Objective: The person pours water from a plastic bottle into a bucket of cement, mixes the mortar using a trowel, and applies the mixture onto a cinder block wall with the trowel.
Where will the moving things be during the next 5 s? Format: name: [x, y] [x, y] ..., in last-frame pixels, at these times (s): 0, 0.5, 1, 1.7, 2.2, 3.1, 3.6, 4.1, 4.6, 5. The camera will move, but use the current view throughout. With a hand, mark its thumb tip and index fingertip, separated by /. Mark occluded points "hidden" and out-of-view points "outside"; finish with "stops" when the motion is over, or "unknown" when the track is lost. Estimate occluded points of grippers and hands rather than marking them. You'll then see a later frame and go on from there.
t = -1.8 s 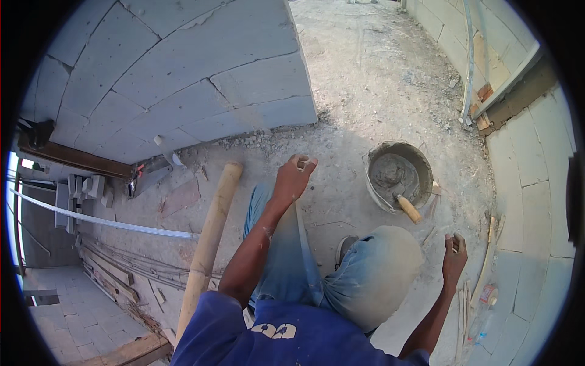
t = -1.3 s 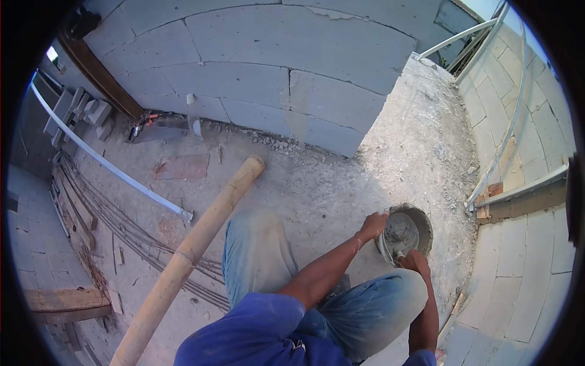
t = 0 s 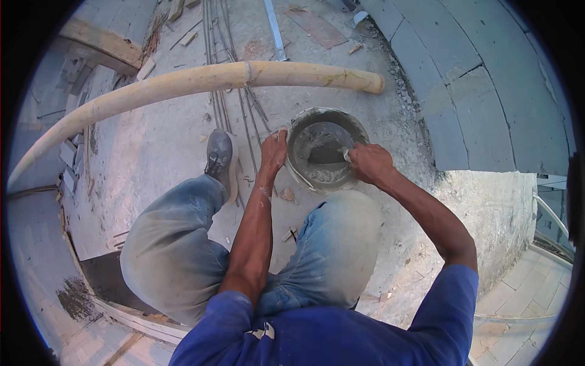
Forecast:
round mortar bucket: [327, 149] [328, 150] [330, 155] [296, 155] [284, 157] [299, 157] [275, 157] [275, 157] [303, 164] [293, 151]
trowel with wooden handle: [340, 153] [335, 164] [380, 178] [323, 125] [454, 134] [328, 182] [304, 146] [460, 135] [330, 188] [317, 161]
left hand: [284, 127]/[286, 143] [290, 117]/[289, 131] [311, 119]/[304, 129] [253, 134]/[261, 150] [240, 136]/[246, 149] [266, 128]/[266, 138] [211, 134]/[223, 144] [239, 133]/[245, 146] [275, 139]/[272, 150] [247, 129]/[252, 139]
right hand: [358, 166]/[358, 162] [350, 178]/[351, 174] [390, 184]/[396, 181] [344, 152]/[354, 138] [455, 148]/[455, 159] [352, 199]/[352, 188] [336, 159]/[342, 163] [476, 163]/[479, 175] [348, 192]/[352, 184] [339, 182]/[342, 168]

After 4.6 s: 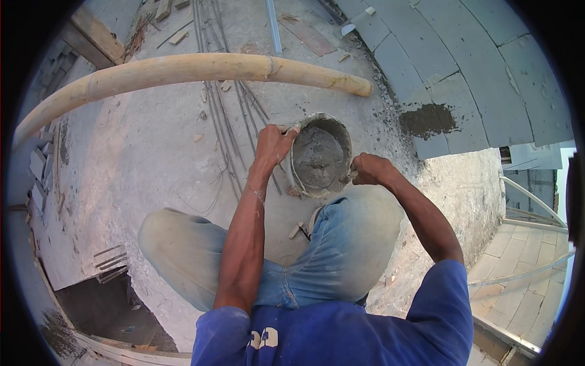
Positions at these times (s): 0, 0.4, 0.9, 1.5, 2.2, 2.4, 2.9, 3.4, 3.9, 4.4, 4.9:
round mortar bucket: [320, 155] [301, 146] [291, 147] [310, 146] [306, 145] [308, 144] [308, 144] [323, 148] [311, 146] [307, 143] [307, 143]
trowel with wooden handle: [345, 177] [337, 150] [432, 136] [391, 155] [336, 153] [373, 128] hidden [377, 168] [346, 165] [455, 135] [449, 138]
left hand: [297, 129]/[290, 141] [260, 121]/[261, 133] [217, 119]/[219, 126] [275, 120]/[268, 134] [264, 117]/[259, 132] [227, 119]/[231, 131] [243, 115]/[245, 132] [295, 126]/[286, 136] [269, 119]/[264, 138] [238, 118]/[237, 129] [245, 119]/[245, 131]
right hand: [360, 180]/[361, 173] [356, 169]/[356, 157] [448, 147]/[439, 153] [413, 172]/[415, 164] [359, 173]/[358, 160] [408, 158]/[405, 135] unknown

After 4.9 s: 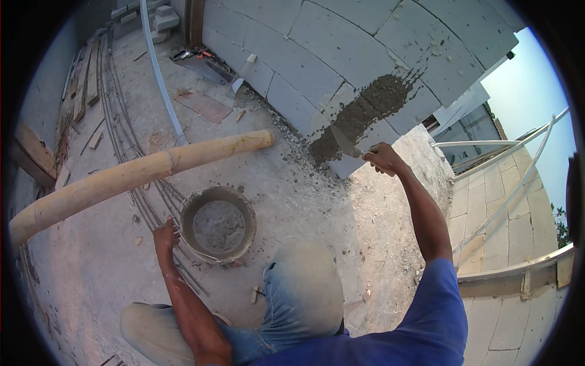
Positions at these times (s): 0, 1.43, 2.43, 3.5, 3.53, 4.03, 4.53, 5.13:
round mortar bucket: [218, 224] [218, 224] [242, 221] [227, 221] [227, 221] [243, 222] [217, 227] [217, 227]
trowel with wooden handle: [354, 150] [336, 141] [270, 215] [306, 176] [296, 187] [258, 225] [225, 197] [318, 102]
left hand: [169, 215]/[174, 225] [160, 223]/[167, 231] [206, 208]/[206, 221] [175, 221]/[186, 228] [175, 220]/[185, 227] [204, 213]/[207, 230] [163, 230]/[173, 236] [174, 223]/[182, 229]
right hand: [364, 156]/[371, 162] [345, 148]/[351, 147] [286, 226]/[287, 219] [326, 183]/[327, 172] [316, 191]/[317, 182] [275, 233]/[277, 227] [259, 198]/[263, 192] [332, 119]/[336, 120]

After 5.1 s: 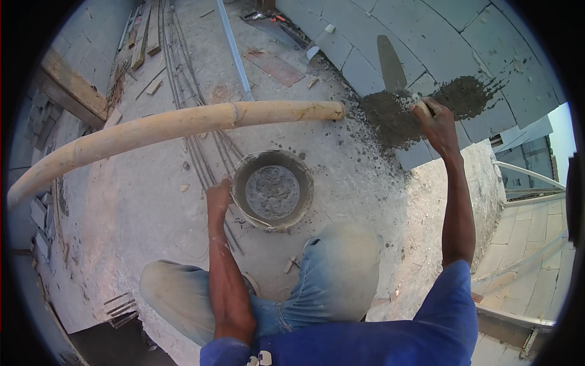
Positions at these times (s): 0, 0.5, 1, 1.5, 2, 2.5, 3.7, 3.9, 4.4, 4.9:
round mortar bucket: [272, 190] [293, 193] [272, 192] [272, 192] [297, 193] [273, 190] stops
trowel with wooden handle: [401, 87] [314, 191] [269, 148] [462, 110] [322, 188] [283, 173] [386, 129] [411, 127] [449, 139] [348, 116]
left hand: [227, 176]/[234, 184] [262, 174]/[261, 187] [209, 183]/[216, 188] [222, 182]/[227, 189] [264, 172]/[263, 188] [220, 178]/[226, 189] [184, 195]/[185, 198] [194, 185]/[196, 187] [204, 179]/[208, 184] [195, 194]/[199, 198]
right hand: [414, 108]/[416, 110] [332, 200]/[335, 194] [313, 163]/[316, 148] [465, 125]/[463, 140] [336, 196]/[339, 190] [313, 193]/[317, 179] [395, 139]/[398, 139] [419, 139]/[421, 140] [452, 153]/[459, 149] [378, 124]/[380, 134]

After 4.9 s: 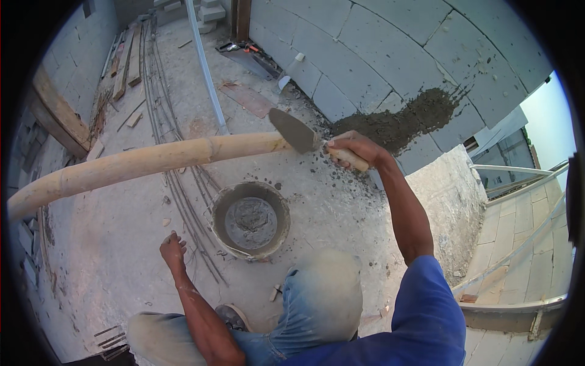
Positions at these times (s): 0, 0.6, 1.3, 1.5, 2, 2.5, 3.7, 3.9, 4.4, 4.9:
round mortar bucket: [250, 220] [260, 219] [248, 225] [251, 223] [251, 223] [272, 222] [250, 223] [255, 220] [272, 220] [250, 222]
trowel with wooden handle: [314, 143] [312, 200] [264, 195] [248, 189] [395, 82] [291, 214] [434, 120] [355, 190] [300, 222] [340, 175]
left hand: [176, 228]/[179, 232] [219, 203]/[221, 220] [209, 213]/[215, 221] [193, 216]/[200, 223] [201, 215]/[211, 223] [239, 206]/[239, 221] [202, 214]/[209, 222] [213, 207]/[216, 222] [234, 204]/[234, 220] [180, 214]/[185, 218]
right hand: [344, 146]/[347, 156] [334, 207]/[336, 200] [291, 211]/[296, 200] [286, 192]/[291, 189] [403, 93]/[405, 107] [308, 221]/[311, 217] [437, 129]/[435, 145] [371, 200]/[376, 200] [310, 234]/[314, 227] [364, 170]/[363, 184]

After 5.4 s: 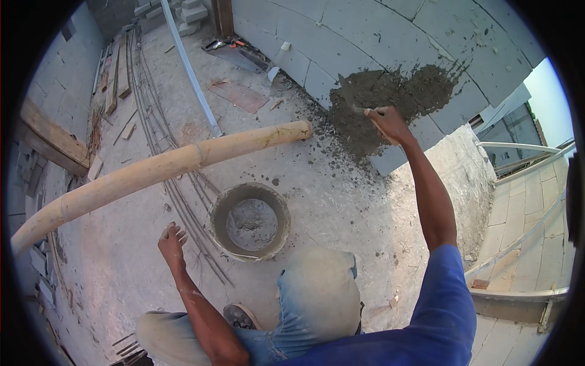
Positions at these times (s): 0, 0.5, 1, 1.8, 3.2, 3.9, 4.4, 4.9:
round mortar bucket: [250, 221] [250, 221] [250, 221] [278, 221] [264, 216] [257, 224] [269, 217] [274, 214]
trowel with wooden handle: [363, 112] [385, 105] [426, 98] [301, 220] [334, 172] [263, 198] [341, 118] [316, 194]
left hand: [175, 222]/[177, 222] [180, 226]/[182, 225] [205, 216]/[213, 222] [251, 205]/[250, 218] [219, 210]/[225, 222] [215, 218]/[221, 225] [214, 224]/[222, 230] [234, 203]/[238, 215]
right hand: [373, 111]/[379, 121] [396, 111]/[402, 119] [436, 111]/[443, 111] [319, 219]/[321, 213] [348, 175]/[354, 170] [288, 207]/[292, 195] [334, 115]/[335, 124] [338, 193]/[341, 186]

